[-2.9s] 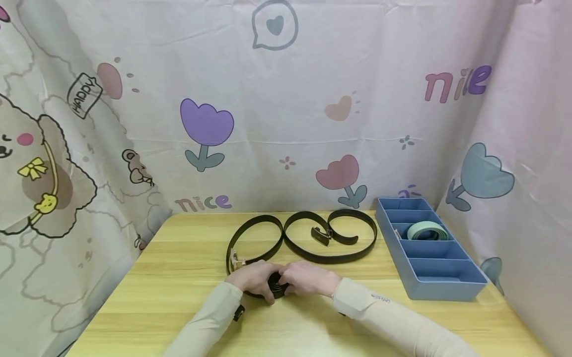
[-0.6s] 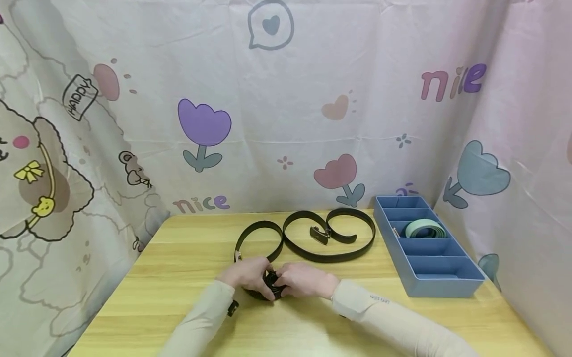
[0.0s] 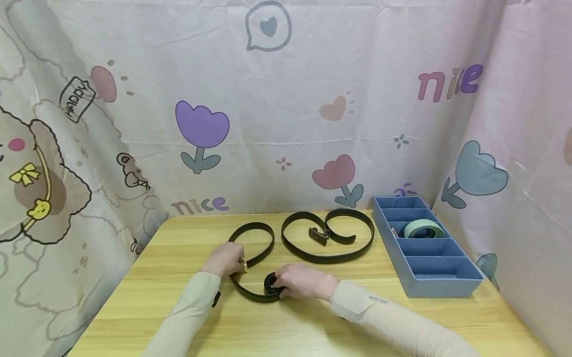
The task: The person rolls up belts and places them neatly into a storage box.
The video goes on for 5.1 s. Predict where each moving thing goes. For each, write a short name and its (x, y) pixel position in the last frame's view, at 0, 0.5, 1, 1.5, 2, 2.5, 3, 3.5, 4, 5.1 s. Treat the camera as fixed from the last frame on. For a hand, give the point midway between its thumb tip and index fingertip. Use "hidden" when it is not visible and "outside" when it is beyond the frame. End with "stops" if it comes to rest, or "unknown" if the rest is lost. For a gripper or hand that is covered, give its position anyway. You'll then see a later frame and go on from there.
black belt with gold buckle: (264, 258) (270, 285) (270, 285) (270, 286) (273, 287) (280, 285) (279, 286) (277, 284) stops
left hand: (236, 272) (239, 249) (250, 254) (270, 263) (271, 295) (272, 298) (276, 298) (275, 296) (271, 298) (270, 297)

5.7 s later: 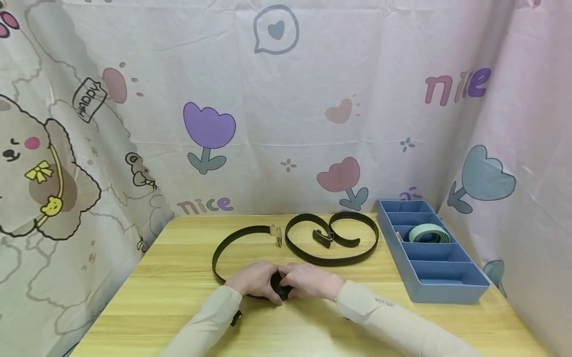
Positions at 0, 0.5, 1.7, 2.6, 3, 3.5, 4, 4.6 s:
left hand: (275, 298) (275, 297) (275, 298) (279, 296) (275, 295) (285, 291) stops

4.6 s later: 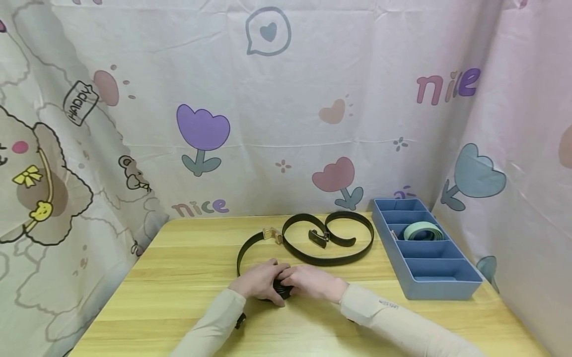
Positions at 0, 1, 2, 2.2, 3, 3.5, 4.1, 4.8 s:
black belt with gold buckle: (282, 287) (280, 282) (277, 282) (278, 281) (274, 281) (275, 277) stops
left hand: (281, 292) (276, 293) (272, 294) (271, 293) (270, 290) (270, 289) (272, 284) (267, 285)
right hand: (278, 294) (278, 292) (275, 295) (276, 294) (269, 294) (269, 289) (269, 286) (269, 291)

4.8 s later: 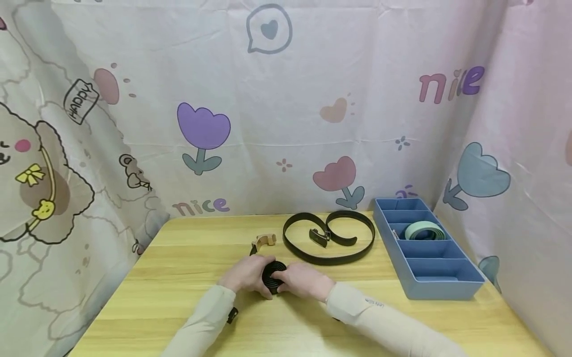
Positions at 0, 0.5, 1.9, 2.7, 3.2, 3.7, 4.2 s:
black belt with gold buckle: (273, 276) (272, 276) (271, 272) (276, 278) (281, 275) (299, 256) (319, 246)
left hand: (267, 284) (268, 283) (269, 278) (271, 283) (276, 278) (294, 259) (313, 248)
right hand: (269, 291) (269, 289) (266, 279) (271, 288) (281, 274) (294, 244) (311, 231)

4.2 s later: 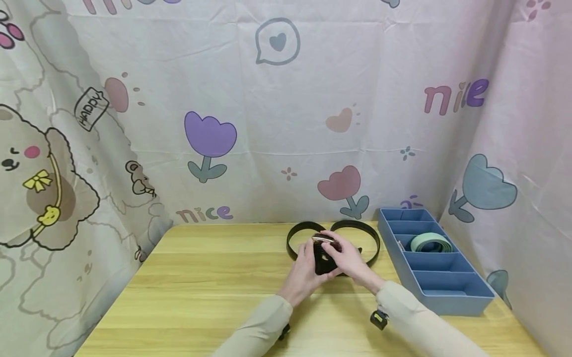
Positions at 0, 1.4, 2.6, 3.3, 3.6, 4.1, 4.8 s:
black belt with gold buckle: (324, 255) (418, 243) (428, 260) (437, 259) (442, 258) stops
black belt with dark buckle: (338, 236) (338, 236) (338, 236) (338, 236) (338, 236) (338, 236) (326, 250)
left hand: (318, 257) (400, 290) (421, 309) (393, 295) (370, 287) (330, 276) (289, 282)
right hand: (316, 240) (408, 240) (421, 266) (419, 245) (403, 242) (357, 263) (344, 261)

